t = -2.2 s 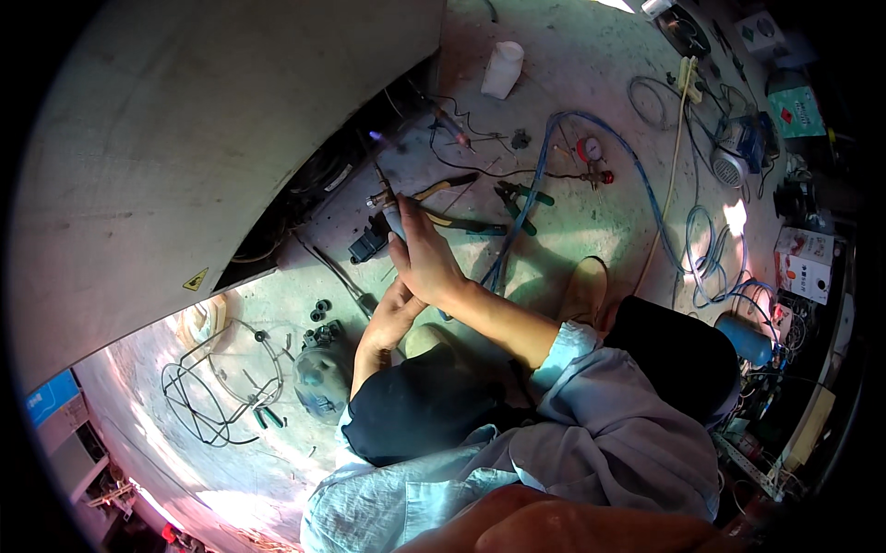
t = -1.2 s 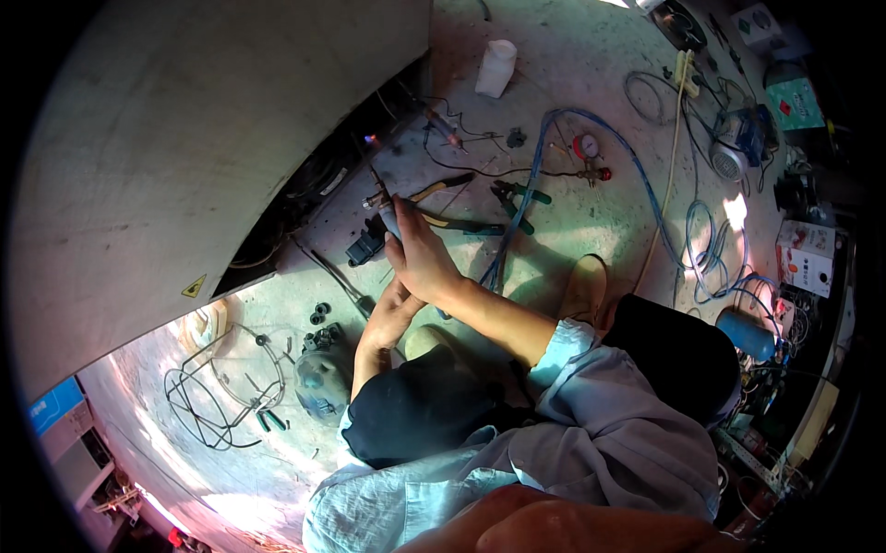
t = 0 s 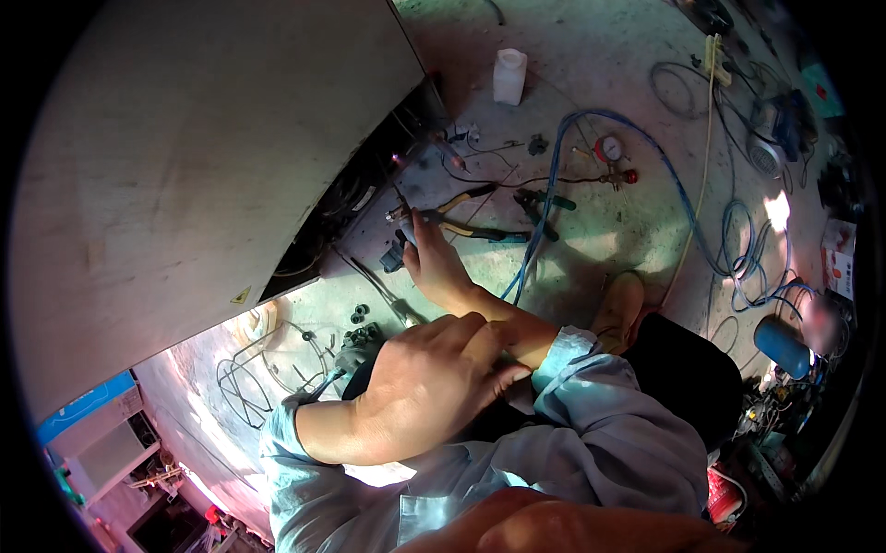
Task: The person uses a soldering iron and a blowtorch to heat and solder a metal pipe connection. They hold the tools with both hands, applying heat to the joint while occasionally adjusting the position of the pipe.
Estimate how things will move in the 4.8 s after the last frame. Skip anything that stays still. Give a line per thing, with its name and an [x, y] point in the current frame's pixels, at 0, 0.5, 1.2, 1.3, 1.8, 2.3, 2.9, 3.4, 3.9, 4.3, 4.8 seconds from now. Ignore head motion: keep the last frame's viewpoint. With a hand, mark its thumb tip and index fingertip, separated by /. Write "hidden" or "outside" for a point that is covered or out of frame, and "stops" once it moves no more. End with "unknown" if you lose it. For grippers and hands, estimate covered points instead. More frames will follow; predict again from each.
left hand: [517, 377]/[500, 337] [569, 373]/[567, 367] [587, 369]/[575, 365] [586, 368]/[574, 365] [571, 369]/[572, 365] [581, 373]/[575, 368] [364, 219]/[359, 223] [374, 216]/[387, 222] [380, 218]/[386, 223] [380, 219]/[387, 217] [379, 218]/[387, 216]

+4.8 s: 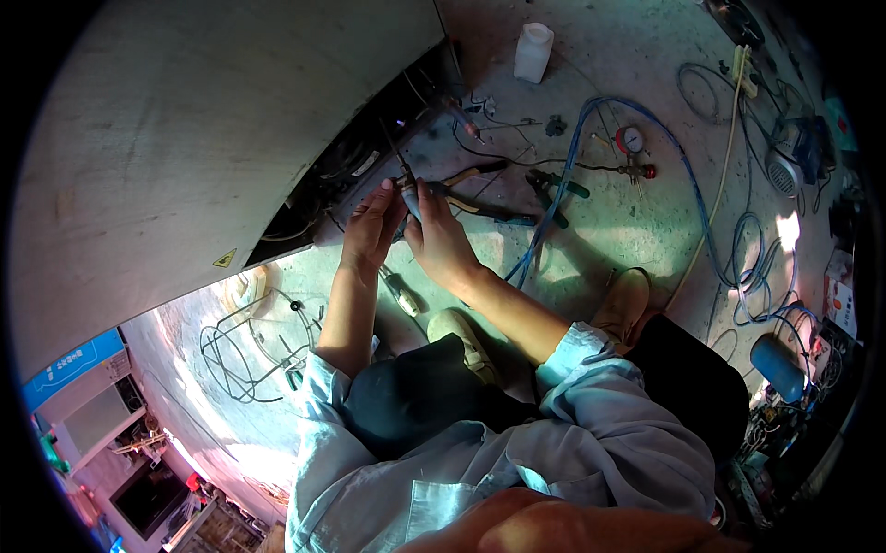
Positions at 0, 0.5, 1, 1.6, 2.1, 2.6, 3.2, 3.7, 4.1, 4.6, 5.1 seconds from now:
left hand: [383, 184]/[392, 183] [380, 185]/[392, 184] [380, 184]/[392, 184] [380, 185]/[393, 184] [381, 186]/[392, 183] [382, 186]/[392, 183] [377, 194]/[399, 194] [392, 202]/[412, 201] [404, 208]/[419, 202] stops

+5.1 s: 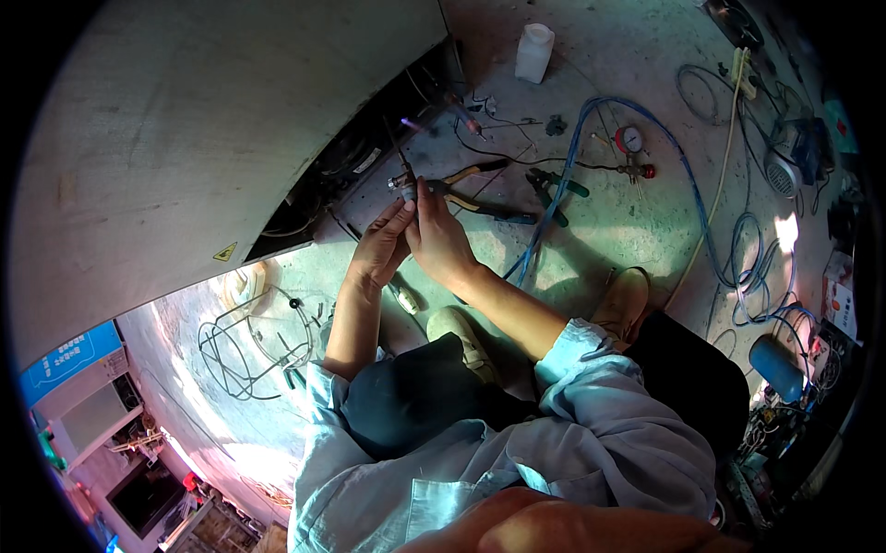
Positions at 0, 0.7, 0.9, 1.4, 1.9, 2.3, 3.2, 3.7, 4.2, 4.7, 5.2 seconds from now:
gas blowtorch: [410, 189] [410, 189] [410, 189] [410, 189] [410, 189] [410, 190] [409, 191] [405, 191] [402, 193] [400, 191] [389, 198]
left hand: [407, 203]/[419, 198] [407, 204]/[418, 196] [407, 204]/[418, 196] [408, 204]/[418, 196] [408, 205]/[417, 198] [409, 206]/[417, 198] [409, 206]/[417, 196] [407, 204]/[417, 196] [406, 205]/[412, 197] [407, 202]/[410, 192] [401, 206]/[399, 199]

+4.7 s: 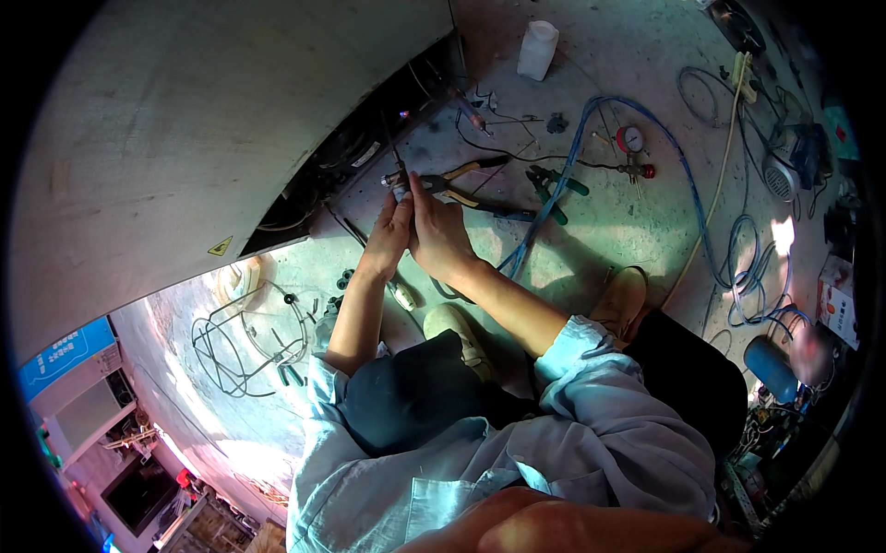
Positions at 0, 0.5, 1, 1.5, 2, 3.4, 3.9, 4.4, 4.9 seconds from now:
yellow and black pliers: [464, 185] [464, 185] [464, 183] [459, 185] [451, 189] [451, 137] stops
left hand: [406, 197]/[410, 187] [400, 201]/[398, 194] [403, 203]/[398, 202] [403, 202]/[390, 193] stops
right hand: [412, 228]/[420, 175] [420, 244]/[417, 182] [482, 213]/[478, 166] [486, 204]/[479, 172] [457, 212]/[465, 216] [448, 160]/[469, 162] [446, 161]/[469, 158] [446, 164]/[460, 167] [450, 159]/[464, 151]

